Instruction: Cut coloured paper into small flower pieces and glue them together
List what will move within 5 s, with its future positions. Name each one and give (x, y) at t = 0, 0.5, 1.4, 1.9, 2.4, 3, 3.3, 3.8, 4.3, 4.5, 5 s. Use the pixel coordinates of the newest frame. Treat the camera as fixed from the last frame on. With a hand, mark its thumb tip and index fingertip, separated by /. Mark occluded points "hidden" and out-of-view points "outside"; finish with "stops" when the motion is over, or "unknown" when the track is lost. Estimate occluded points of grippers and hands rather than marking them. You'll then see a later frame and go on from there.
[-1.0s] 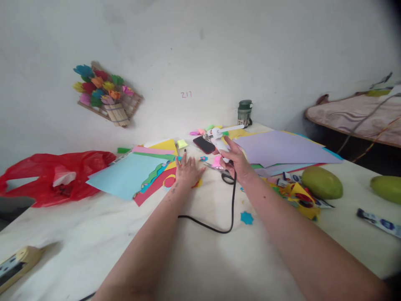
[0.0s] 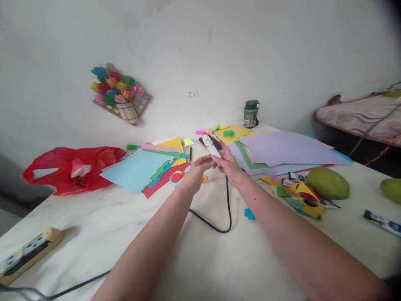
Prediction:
white hot glue gun: (210, 146) (186, 156) (175, 152) (184, 158) (184, 159) (185, 159) (185, 158) (186, 159) (186, 159) (186, 159) (180, 151)
yellow paper flower with pink centre: hidden hidden hidden hidden (204, 165) (203, 159) (212, 147) (209, 156) (209, 152) (209, 150) (207, 146)
small blue paper flower: (210, 157) (210, 157) (210, 157) (210, 157) (210, 157) (210, 157) (210, 157) (209, 153) (209, 149) (208, 147) (206, 143)
left hand: (214, 162)/(215, 158) (197, 158)/(196, 162) (183, 155)/(184, 158) (192, 162)/(193, 165) (192, 163)/(193, 165) (192, 164)/(193, 166) (193, 163)/(194, 166) (193, 163)/(194, 167) (194, 163)/(195, 166) (194, 163)/(195, 167) (189, 154)/(191, 156)
right hand: (213, 157)/(218, 140) (200, 170)/(195, 155) (209, 164)/(205, 162) (206, 171)/(203, 169) (206, 167)/(203, 165) (204, 162)/(206, 161) (213, 150)/(215, 149) (210, 159)/(211, 156) unknown

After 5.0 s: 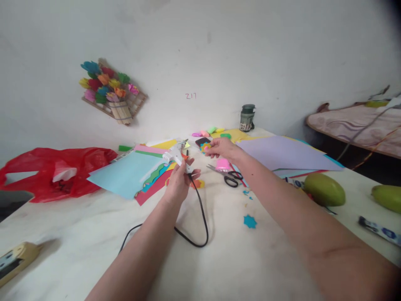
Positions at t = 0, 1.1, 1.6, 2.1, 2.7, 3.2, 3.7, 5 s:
white hot glue gun: (177, 154) hidden (172, 171) (158, 166) (188, 163) (213, 154) (198, 169) (196, 170)
yellow paper flower with pink centre: (206, 150) (105, 217) (75, 255) stops
small blue paper flower: (204, 146) (111, 210) (85, 243) stops
right hand: (202, 151)/(208, 150) (100, 226)/(106, 220) (100, 221)/(108, 223) (167, 167)/(171, 167) (182, 167)/(187, 169) (208, 159)/(210, 159) (207, 174)/(205, 163) (209, 168)/(206, 164)

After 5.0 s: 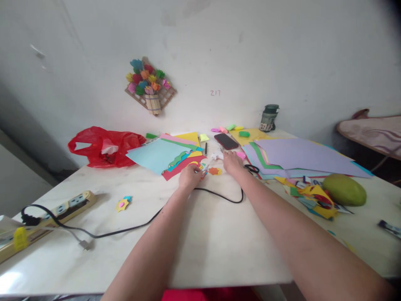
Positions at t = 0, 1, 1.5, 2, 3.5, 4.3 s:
left hand: (201, 172)/(200, 173) (200, 168)/(200, 169) (205, 167)/(206, 169) (205, 169)/(205, 171) (213, 170)/(207, 177) (215, 170)/(208, 176)
right hand: (227, 159)/(224, 155) (213, 173)/(215, 172) (217, 166)/(218, 166) (216, 176)/(216, 175) (211, 167)/(213, 169) (212, 163)/(215, 167)

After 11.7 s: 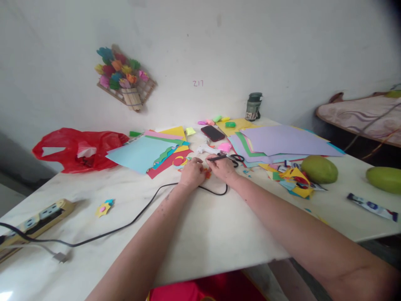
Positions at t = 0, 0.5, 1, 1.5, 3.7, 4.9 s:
black pen: (217, 158) (215, 158) (215, 157) (218, 156) (196, 156) (216, 148)
left hand: (204, 170)/(204, 174) (190, 165)/(192, 161) (211, 182)/(211, 177) (213, 188)/(211, 176) (209, 177)/(209, 170) (210, 179)/(209, 170)

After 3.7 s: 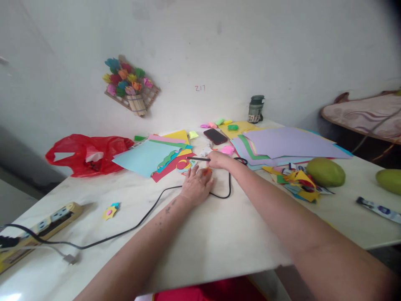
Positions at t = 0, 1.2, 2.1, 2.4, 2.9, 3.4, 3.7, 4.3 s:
black pen: (199, 159) (219, 151) stops

